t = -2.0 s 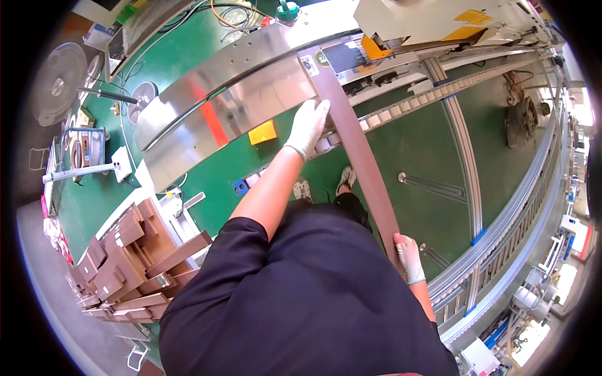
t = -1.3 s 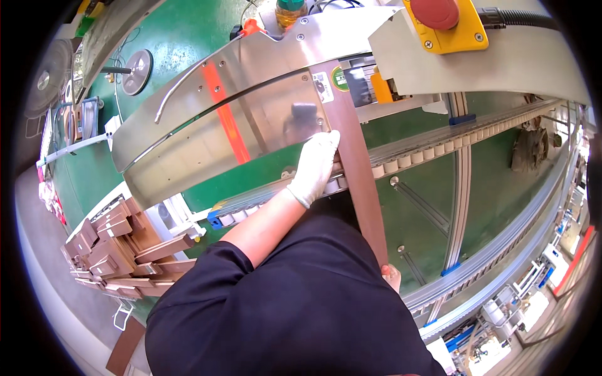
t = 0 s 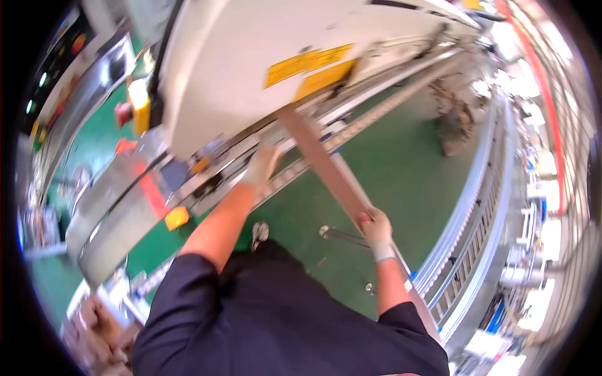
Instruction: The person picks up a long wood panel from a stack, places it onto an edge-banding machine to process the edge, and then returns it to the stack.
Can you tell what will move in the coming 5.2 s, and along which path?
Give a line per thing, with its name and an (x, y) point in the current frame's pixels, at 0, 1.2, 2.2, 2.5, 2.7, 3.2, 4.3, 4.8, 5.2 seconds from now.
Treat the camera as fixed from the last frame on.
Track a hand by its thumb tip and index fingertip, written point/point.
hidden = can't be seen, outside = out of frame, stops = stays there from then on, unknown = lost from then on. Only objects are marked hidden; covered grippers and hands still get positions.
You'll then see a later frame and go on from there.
long brown wood panel: hidden outside outside hidden hidden outside (196, 359) (192, 282) (166, 256)
left hand: (277, 149)/(279, 153) outside/(174, 373) (124, 372)/(126, 371) (139, 375)/(140, 372) outside/(153, 373) (136, 375)/(134, 370) (165, 281)/(172, 276) (161, 238)/(164, 243) (166, 213)/(178, 217)
right hand: (361, 217)/(367, 213) (226, 305)/(225, 298) (170, 375)/(166, 370) outside/(149, 375) (154, 375)/(150, 365) (189, 375)/(190, 366) (315, 365)/(322, 361) (260, 318)/(268, 313) (255, 294)/(264, 299)

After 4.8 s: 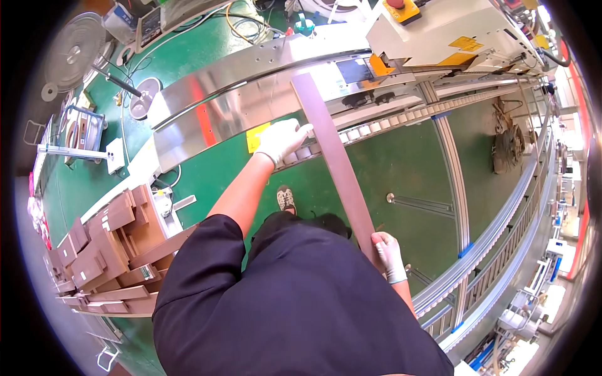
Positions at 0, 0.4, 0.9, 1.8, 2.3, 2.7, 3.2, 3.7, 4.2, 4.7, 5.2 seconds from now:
long brown wood panel: (342, 174) (349, 129) (376, 107) (448, 121) (471, 117) hidden hidden hidden hidden hidden hidden
left hand: (313, 127)/(301, 138) (323, 107)/(329, 116) (356, 96)/(362, 105) (420, 82)/(422, 92) (369, 134)/(358, 125) (262, 209)/(249, 203) (229, 298)/(232, 298) (135, 304)/(134, 309) (118, 295)/(113, 300) (118, 295)/(112, 299) (140, 293)/(131, 297)
right hand: (372, 237)/(373, 237) (376, 210)/(376, 220) (404, 200)/(405, 216) (451, 167)/(449, 172) (405, 123)/(409, 108) (323, 137)/(323, 129) (260, 151)/(267, 145) (262, 161)/(266, 146) (259, 253)/(262, 248) (240, 264)/(243, 258) (152, 298)/(146, 292)

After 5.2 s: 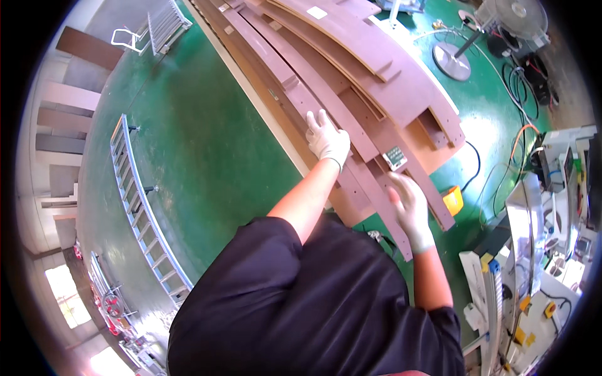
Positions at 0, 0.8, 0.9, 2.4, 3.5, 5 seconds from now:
long brown wood panel: (259, 45) (265, 51) (268, 49) (337, 124) (313, 102) (307, 100)
long brown wood panel with drilled holes: (300, 97) (319, 120) (320, 120) (344, 167) (328, 131) (332, 140)
left hand: (339, 132)/(322, 112) (288, 86)/(279, 89) (291, 85)/(281, 88) (331, 129)/(310, 123) (338, 129)/(318, 123) (288, 93)/(286, 103)
right hand: (392, 191)/(393, 177) (334, 169)/(340, 138) (335, 168)/(342, 138) (412, 273)/(420, 249) (387, 218)/(405, 185) (370, 198)/(383, 173)

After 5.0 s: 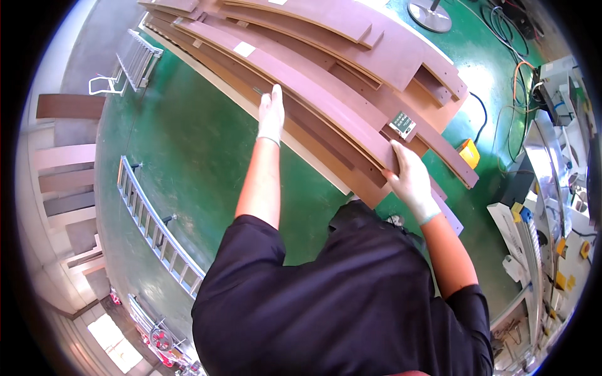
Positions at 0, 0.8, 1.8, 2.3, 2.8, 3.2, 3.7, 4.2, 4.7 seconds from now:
long brown wood panel: (296, 86) (429, 218) (504, 265) (517, 260) (513, 263) (513, 267) (513, 287) (516, 303) (523, 355)
left hand: (276, 86)/(277, 96) (410, 171)/(413, 170) (514, 285)/(509, 287) (547, 234)/(541, 233) (548, 240)/(543, 245) (549, 247)/(544, 252) (549, 260)/(544, 264) (541, 270)/(539, 265) (528, 243)/(534, 232)
right hand: (389, 172)/(396, 143) (460, 329)/(472, 317) (472, 323)/(472, 321) (492, 303)/(484, 306) (500, 304)/(488, 310) (499, 309)/(488, 313) (505, 315)/(496, 318) (522, 306)/(523, 307) (505, 277)/(508, 271)

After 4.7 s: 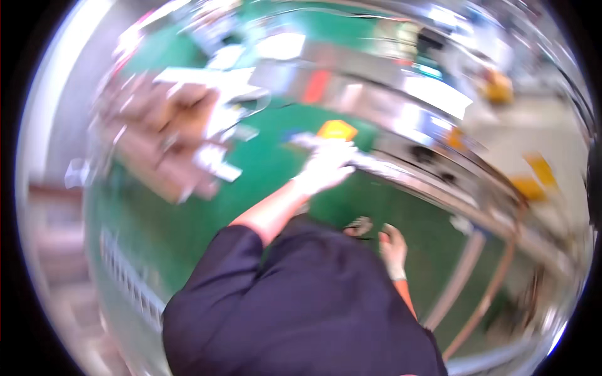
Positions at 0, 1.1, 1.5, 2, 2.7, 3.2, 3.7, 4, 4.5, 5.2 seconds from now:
long brown wood panel with drilled holes: hidden (150, 165) (145, 170) (186, 183) (354, 250) (376, 212) (400, 166) (418, 171) (451, 198) (498, 260)
left hand: (350, 172)/(353, 152) (173, 169)/(160, 178) (217, 197)/(223, 196) (187, 170)/(198, 168) (368, 199)/(371, 202) (383, 145)/(375, 143) (402, 142)/(402, 152) (419, 150)/(419, 160) (450, 168)/(448, 178) (471, 187)/(464, 191)
right hand: (382, 234)/(388, 226) (269, 195)/(269, 188) (210, 188)/(213, 179) (319, 248)/(327, 245) (323, 349)/(324, 350) (344, 295)/(345, 294) (372, 257)/(366, 268) (386, 267)/(377, 283) (419, 278)/(406, 292) (476, 262)/(482, 264)

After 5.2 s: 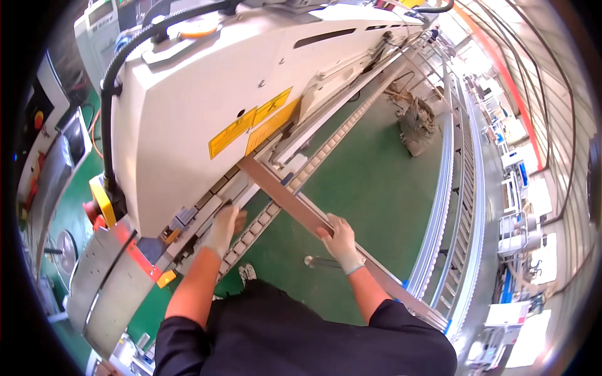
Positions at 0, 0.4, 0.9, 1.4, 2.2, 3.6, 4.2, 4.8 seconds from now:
long brown wood panel with drilled holes: (325, 230) (287, 226) (287, 226) hidden hidden hidden hidden hidden
left hand: (235, 207)/(239, 211) (186, 287)/(183, 279) (99, 333)/(91, 330) (89, 326)/(80, 324) unknown
right hand: (320, 229)/(328, 218) (210, 270)/(204, 261) (88, 323)/(83, 316) unknown

